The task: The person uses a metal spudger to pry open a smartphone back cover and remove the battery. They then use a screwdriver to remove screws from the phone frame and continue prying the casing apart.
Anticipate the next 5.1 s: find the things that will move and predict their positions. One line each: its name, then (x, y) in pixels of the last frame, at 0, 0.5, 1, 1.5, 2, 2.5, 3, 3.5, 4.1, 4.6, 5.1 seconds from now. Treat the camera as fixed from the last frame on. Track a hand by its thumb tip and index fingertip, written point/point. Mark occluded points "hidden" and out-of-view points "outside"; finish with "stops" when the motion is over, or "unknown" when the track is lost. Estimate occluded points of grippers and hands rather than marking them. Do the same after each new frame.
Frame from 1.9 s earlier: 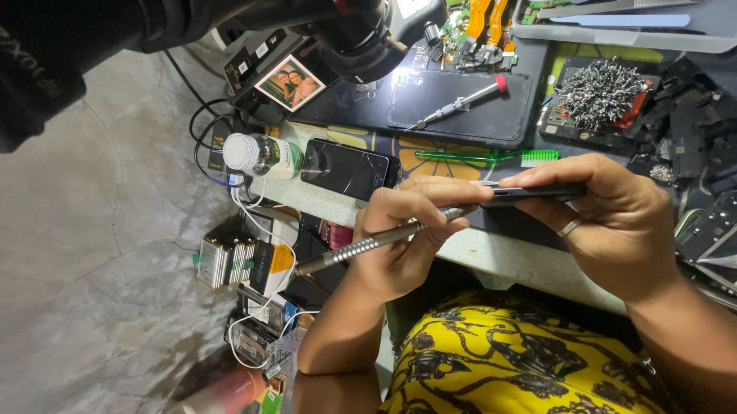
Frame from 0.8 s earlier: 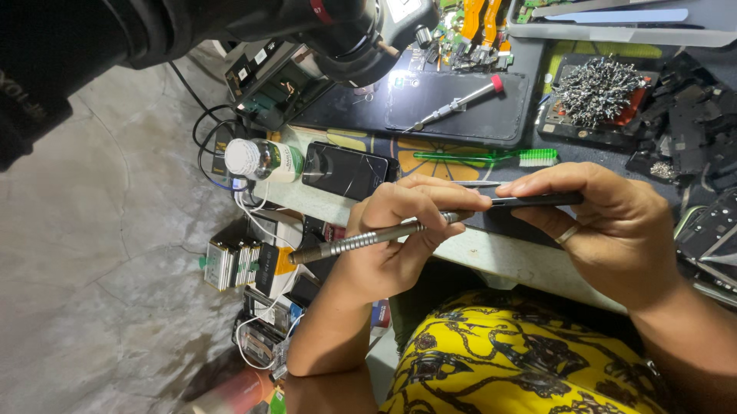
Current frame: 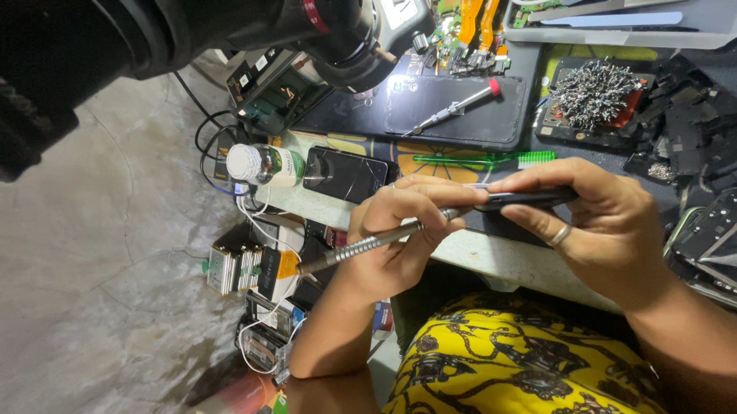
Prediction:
dark smartphone frame: (518, 199) (519, 181) (519, 180) (520, 182) (525, 182) (525, 187) (527, 192) (522, 198) (520, 203) (520, 207) (514, 214)
metal pry tool with ribbed handle: (383, 238) (378, 194) (375, 196) (376, 200) (390, 235) (410, 269) (399, 257) (387, 249) (384, 246) (389, 259) (378, 243)
left hand: (459, 220)/(433, 214) (441, 188)/(419, 177) (444, 189)/(421, 177) (444, 196)/(419, 181) (467, 213)/(437, 197) (482, 229)/(446, 220) (473, 231)/(436, 218) (461, 232)/(432, 217) (468, 231)/(436, 218) (475, 237)/(439, 224) (465, 231)/(434, 221)
right hand: (514, 217)/(513, 187) (508, 180)/(512, 162) (508, 182)/(514, 162) (509, 188)/(515, 165) (505, 196)/(519, 170) (503, 195)/(520, 176) (506, 201)/(524, 183) (497, 207)/(516, 188) (492, 217)/(508, 191) (493, 221)/(511, 203) (489, 225)/(506, 206)

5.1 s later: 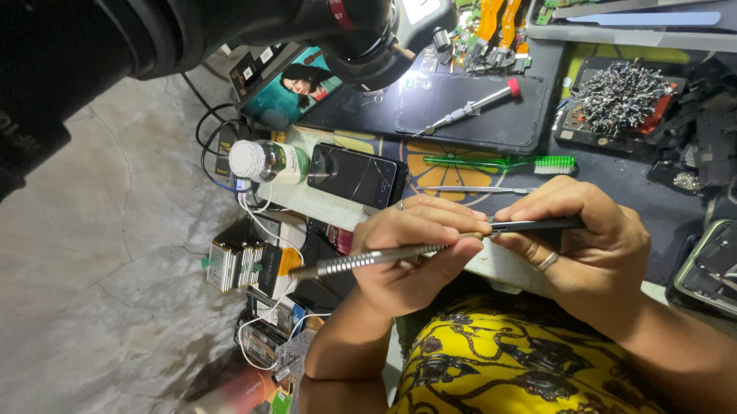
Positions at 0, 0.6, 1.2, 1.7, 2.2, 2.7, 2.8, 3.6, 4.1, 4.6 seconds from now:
dark smartphone frame: (531, 225) (533, 223) (522, 230) (525, 234) (522, 241) (528, 238) (530, 237) (540, 236) stops
metal pry tool with ribbed handle: (391, 254) (421, 316) (402, 303) (434, 330) (387, 319) (395, 308) (399, 308) (404, 298) (407, 286) (411, 280)
left hand: (482, 244)/(450, 234) (501, 269)/(472, 260) (488, 258)/(462, 257) (499, 270)/(471, 270) (484, 272)/(457, 266) (489, 266)/(455, 259) (488, 268)/(455, 260) (493, 272)/(462, 259) (492, 273)/(457, 259) (495, 273)/(463, 252)
right hand: (504, 236)/(523, 217) (506, 231)/(525, 216) (492, 238)/(511, 221) (495, 240)/(518, 224) (492, 250)/(511, 232) (498, 246)/(523, 229) (500, 249)/(523, 228) (507, 247)/(533, 230) stops

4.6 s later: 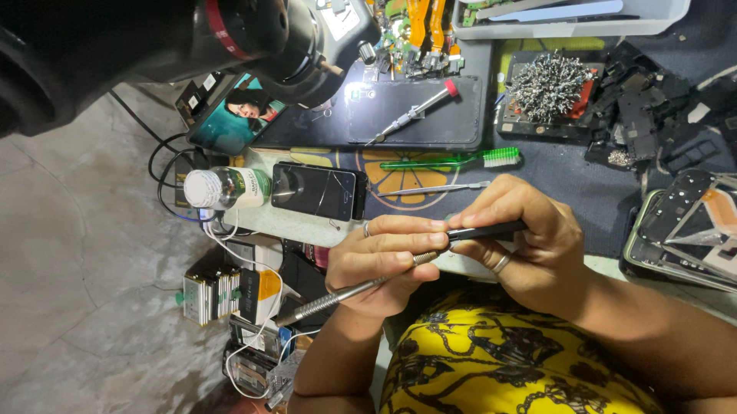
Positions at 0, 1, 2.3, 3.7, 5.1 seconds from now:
dark smartphone frame: (485, 231) (479, 224) (445, 184) (436, 186) (443, 215)
metal pry tool with ribbed handle: (359, 289) (371, 297) (322, 206) (343, 195) (361, 217)
left hand: (440, 270)/(405, 255) (444, 271)/(406, 260) (372, 183)/(357, 177) (393, 167)/(375, 158) (404, 187)/(381, 183)
right hand: (456, 247)/(477, 223) (458, 234)/(462, 217) (435, 168)/(453, 141) (421, 138)/(421, 106) (422, 152)/(413, 138)

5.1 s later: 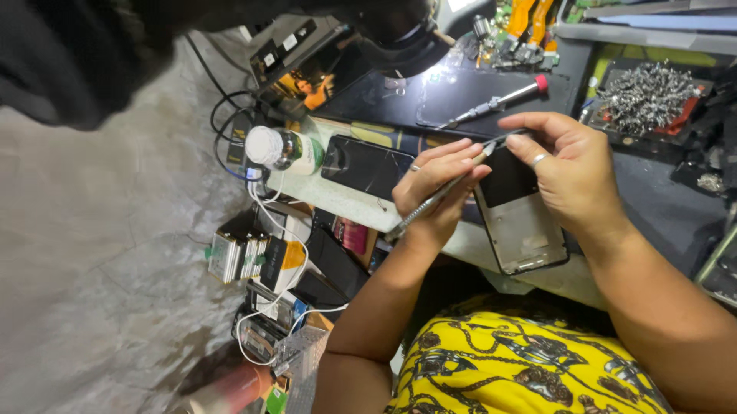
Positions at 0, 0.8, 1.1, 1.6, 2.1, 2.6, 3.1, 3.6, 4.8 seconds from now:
dark smartphone frame: (517, 207) (516, 211) (509, 212) (511, 209) (506, 204) (509, 204) (552, 177) (560, 169) (561, 171)
metal pry tool with ribbed handle: (439, 193) (443, 195) (437, 200) (441, 204) (410, 203) (405, 230) (441, 225) (455, 215) (485, 247)
left hand: (489, 170)/(470, 161) (489, 171)/(470, 166) (484, 171)/(462, 168) (486, 174)/(466, 169) (457, 176)/(440, 169) (471, 205)/(445, 193) (521, 198)/(488, 185) (537, 192)/(509, 177) (558, 199)/(534, 197)
right hand: (509, 140)/(502, 124) (503, 148)/(495, 132) (498, 150)/(493, 136) (498, 151)/(494, 137) (501, 153)/(497, 133) (501, 183)/(513, 168) (555, 164)/(577, 149) (553, 170)/(572, 155) (557, 171)/(568, 166)

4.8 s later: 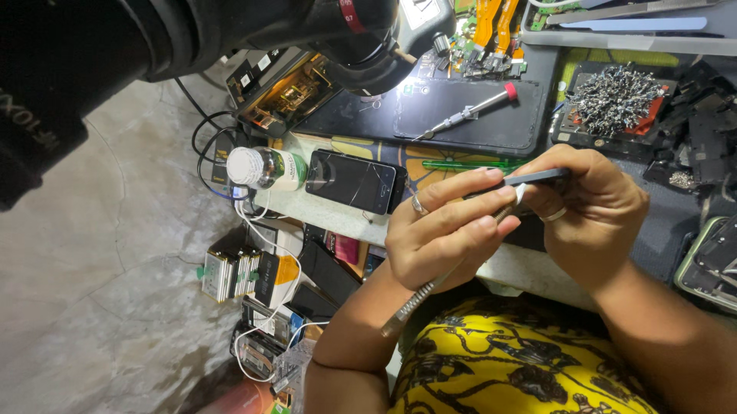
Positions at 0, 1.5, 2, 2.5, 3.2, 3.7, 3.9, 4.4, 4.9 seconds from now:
dark smartphone frame: (527, 184) (534, 191) (533, 195) (535, 195) (539, 196) (542, 202) (549, 206) (543, 199) (533, 198)
metal pry tool with ribbed handle: (451, 266) (452, 284) (412, 260) (452, 288) (424, 270) (436, 293) (426, 288) (451, 298) (430, 289)
left hand: (518, 215)/(492, 216) (502, 239)/(483, 242) (487, 229)/(456, 221) (506, 242)/(476, 245) (499, 235)/(471, 231) (509, 246)/(478, 239) (506, 248)/(479, 242) (499, 240)/(489, 245) (493, 237)/(467, 244)
right hand: (523, 184)/(535, 178) (519, 200)/(538, 182) (516, 202)/(537, 185) (517, 206)/(541, 186) (521, 206)/(545, 187) (528, 216)/(549, 197) (530, 216)/(552, 195) (527, 204)/(554, 193) (530, 205)/(558, 193)

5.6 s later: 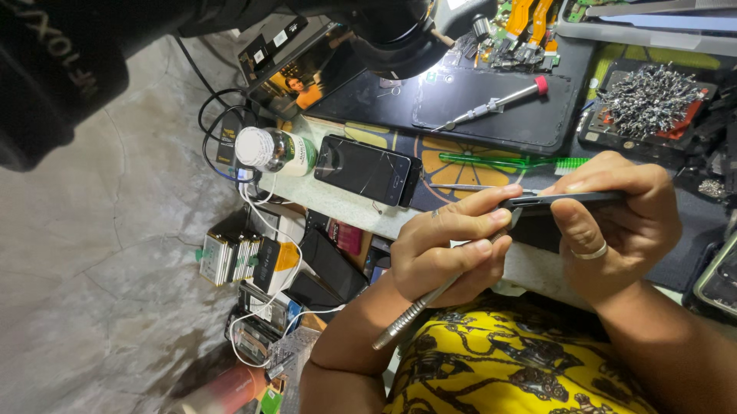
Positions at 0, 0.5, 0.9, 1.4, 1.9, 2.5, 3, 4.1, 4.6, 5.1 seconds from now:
dark smartphone frame: (564, 200) (565, 201) (572, 204) (589, 214) (599, 222) (600, 229) (590, 245) (597, 242) (594, 240) (599, 225)
metal pry tool with ribbed handle: (444, 285) (450, 287) (447, 283) (474, 293) (481, 293) (480, 304) (445, 272) (479, 317) (456, 297) (446, 267)
left hand: (512, 238)/(489, 240) (510, 234)/(485, 244) (508, 236)/(479, 244) (544, 253)/(509, 251) (540, 245)/(513, 258) (540, 246)/(518, 261) (530, 255)/(496, 250) (540, 259)/(500, 286) (531, 257)/(509, 267) (528, 236)/(492, 242)
right hand: (560, 204)/(588, 194) (562, 202)/(591, 195) (540, 207)/(596, 197) (568, 218)/(571, 192) (567, 212)/(577, 199) (568, 219)/(576, 216) (558, 237)/(566, 231) (560, 230)/(570, 227) (565, 231)/(572, 233) (572, 217)/(584, 225)

